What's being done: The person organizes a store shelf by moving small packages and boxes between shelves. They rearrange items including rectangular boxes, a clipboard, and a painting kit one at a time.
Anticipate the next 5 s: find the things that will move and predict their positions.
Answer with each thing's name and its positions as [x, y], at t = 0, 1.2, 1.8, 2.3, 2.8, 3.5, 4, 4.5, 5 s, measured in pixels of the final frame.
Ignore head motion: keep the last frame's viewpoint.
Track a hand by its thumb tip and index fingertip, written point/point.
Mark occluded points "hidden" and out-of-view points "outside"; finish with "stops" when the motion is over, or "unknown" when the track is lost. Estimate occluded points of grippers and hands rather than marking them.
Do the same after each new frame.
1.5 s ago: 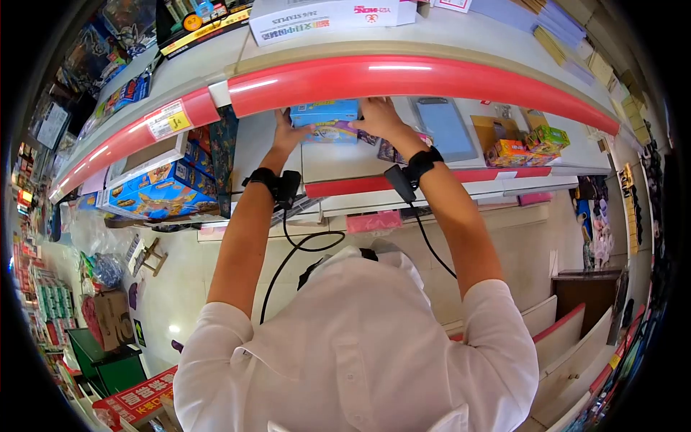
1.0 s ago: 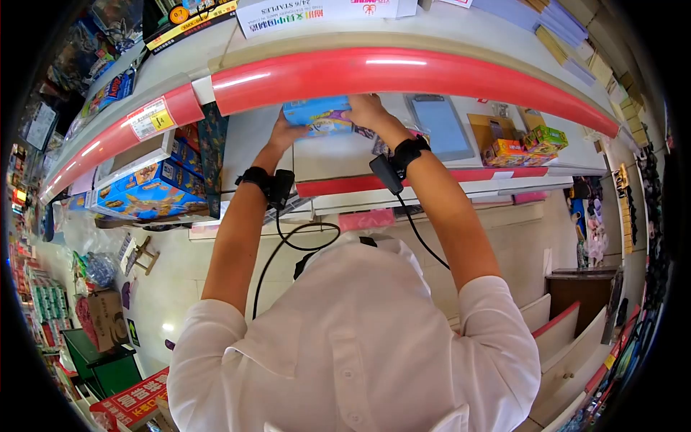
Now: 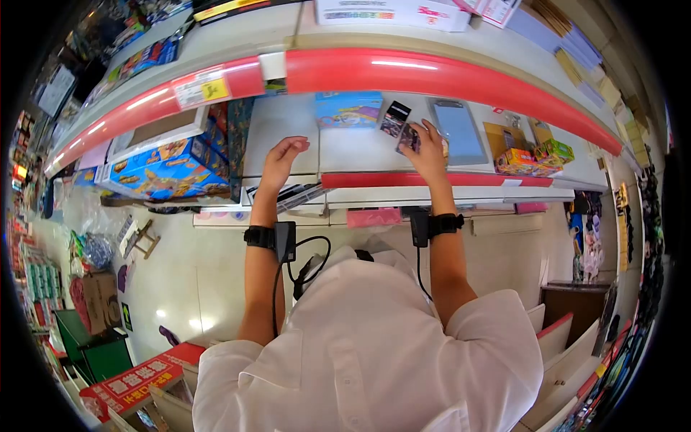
white-framed painting kit: [157, 132] [157, 132] [151, 131] [148, 141] [146, 166] [196, 206] [318, 237] [494, 248] [481, 136]
left hand: [298, 144]/[305, 140] [220, 208]/[217, 205] [193, 226]/[194, 216] [119, 226]/[116, 218] [104, 160]/[97, 144] [101, 216]/[120, 201] [252, 237]/[264, 224] [393, 251]/[401, 239] [418, 127]/[419, 119]
right hand: [404, 146]/[414, 126] [300, 179]/[297, 157] [191, 109]/[200, 109] [205, 125]/[206, 129] [218, 194]/[217, 178] [284, 270]/[290, 237] [398, 323]/[413, 301] [525, 289]/[532, 280] [529, 141]/[527, 137]

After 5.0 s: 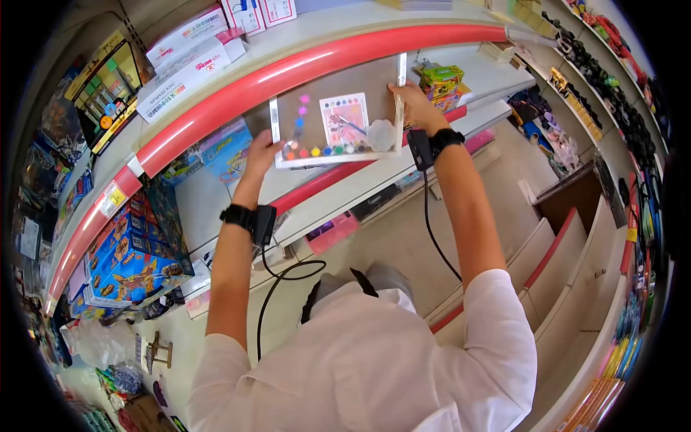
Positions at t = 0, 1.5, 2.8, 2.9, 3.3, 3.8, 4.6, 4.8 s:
white-framed painting kit: [338, 113] [308, 100] hidden hidden hidden hidden hidden hidden
wrapped blue clipboard with white and green label: [340, 123] [340, 123] [340, 123] [340, 121] [353, 119] [375, 111] [353, 126] [353, 126]
small black printed box: hidden [275, 149] [273, 144] [270, 147] [262, 154] [270, 151] [266, 183] [268, 178]
left hand: [283, 141]/[282, 134] [271, 155]/[263, 139] [313, 124]/[305, 114] [311, 125]/[300, 109] [297, 130]/[289, 115] [291, 143]/[285, 132] [268, 183]/[249, 168] [274, 184]/[251, 160]
right hand: [390, 88]/[390, 85] [339, 62]/[340, 49] [352, 114]/[363, 116] [354, 111]/[363, 113] [361, 99]/[360, 96] [368, 93]/[368, 85] [322, 147]/[323, 131] [285, 176]/[284, 156]

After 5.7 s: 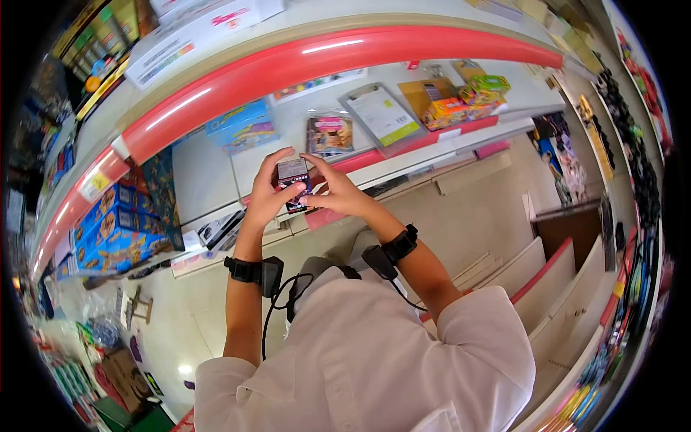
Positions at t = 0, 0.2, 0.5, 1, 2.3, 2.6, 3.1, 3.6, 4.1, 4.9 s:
small black printed box: [294, 184] [326, 172] [422, 156] [533, 122] [506, 86] stops
green toy box: [485, 89] [485, 89] [485, 89] [485, 89] [484, 80] [494, 99] [505, 115] [487, 127] [487, 125] [533, 113]
orange toy box: [445, 112] [445, 112] [445, 112] [445, 112] [445, 112] [447, 112] [450, 111] [426, 103] [416, 103] [456, 88]
orange toy box: [482, 108] [482, 108] [482, 108] [482, 108] [482, 108] [482, 108] [482, 108] [480, 104] [476, 105] [534, 87]
left hand: [302, 184]/[290, 150] [333, 184]/[323, 139] [384, 170]/[383, 134] [461, 112]/[458, 88] [487, 93]/[476, 78] [496, 107]/[483, 86] [464, 115]/[461, 96] [448, 100]/[433, 84] [432, 101]/[422, 81] [476, 88]/[468, 70]
right hand: [305, 201]/[305, 159] [341, 190]/[346, 142] [426, 170]/[441, 135] [531, 124]/[545, 119] [516, 98]/[518, 76] [513, 108]/[504, 89] [527, 116]/[514, 101] [506, 127]/[497, 110] [502, 123]/[496, 110] [550, 118]/[548, 103]

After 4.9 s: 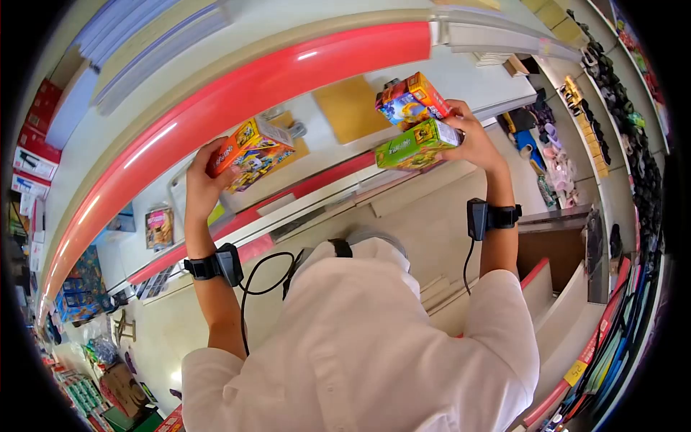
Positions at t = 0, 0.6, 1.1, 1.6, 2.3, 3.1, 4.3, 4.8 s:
green toy box: [417, 146] [416, 103] [257, 213] [204, 229] [169, 194] [126, 262] [143, 287] [140, 279]
orange toy box: [250, 153] [249, 195] [209, 320] [192, 296] [185, 235] [173, 271] [158, 281] [156, 283]
orange toy box: [411, 100] [413, 67] [233, 160] [187, 177] [155, 201] [145, 229] [151, 252] [147, 252]
left hand: [236, 168]/[224, 143] [239, 217]/[220, 198] [207, 352]/[187, 349] [171, 331]/[161, 324] [153, 267]/[159, 245] [145, 299]/[149, 274] [135, 309]/[141, 284] [138, 302]/[143, 280]
right hand: [441, 159]/[438, 129] [443, 109]/[435, 79] [281, 208]/[257, 175] [216, 216]/[207, 199] [179, 214]/[194, 175] [137, 269]/[137, 241] [140, 295]/[131, 255] [135, 284]/[133, 251]

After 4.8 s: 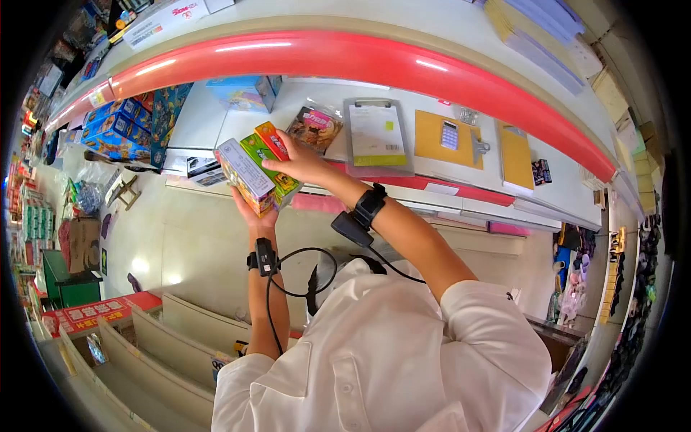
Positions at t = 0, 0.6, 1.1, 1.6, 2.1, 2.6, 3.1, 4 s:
green toy box: [270, 165] [285, 159] [277, 163] [250, 172] [278, 152] [295, 154] [297, 163] [305, 158]
orange toy box: [244, 177] [254, 161] [249, 167] [224, 178] [250, 155] [268, 155] [270, 166] [278, 158]
orange toy box: [274, 143] [295, 134] [297, 146] [269, 153] [298, 136] [314, 138] [316, 145] [325, 142]
small red and white box: [449, 96] [449, 96] [432, 92] [523, 139] [578, 181] [560, 189] [555, 194] [555, 194]
brown clipboard with metal clip: [448, 139] [448, 139] [448, 139] [448, 139] [448, 139] [448, 139] [453, 145] [458, 154]
small lilac calculator: [449, 135] [449, 135] [449, 135] [449, 135] [449, 135] [449, 135] [449, 137] [461, 148]
left hand: [232, 186]/[251, 167] [249, 171]/[272, 152] [259, 180]/[278, 162] [242, 190]/[254, 175] [255, 166]/[270, 149] [273, 169]/[288, 153] [277, 178]/[290, 161] [282, 174]/[295, 159]
right hand: [265, 166]/[280, 131] [288, 164]/[298, 118] [422, 84]/[442, 74] [461, 91]/[465, 92] [576, 178]/[584, 177] [562, 187]/[569, 186] [489, 153]/[490, 139] [479, 128]/[482, 118]

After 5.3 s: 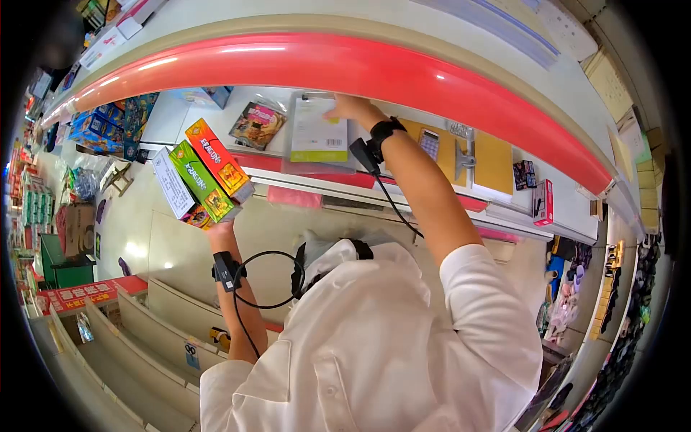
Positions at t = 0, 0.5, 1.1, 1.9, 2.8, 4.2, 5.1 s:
wrapped blue clipboard with white and green label: [320, 132] [328, 137] [333, 151] [343, 158] [521, 203] stops
green toy box: hidden hidden [232, 152] [239, 146] [254, 147] [279, 148] [260, 155]
orange toy box: hidden hidden [205, 148] [211, 140] [227, 142] [251, 145] [230, 159]
orange toy box: hidden hidden [255, 135] [264, 132] [284, 141] [309, 140] [372, 96]
right hand: [328, 116]/[330, 92] [347, 117]/[353, 102] [365, 135]/[368, 116] [376, 137]/[379, 124] [365, 185]/[380, 153] [452, 165]/[459, 143] [407, 84]/[413, 70]

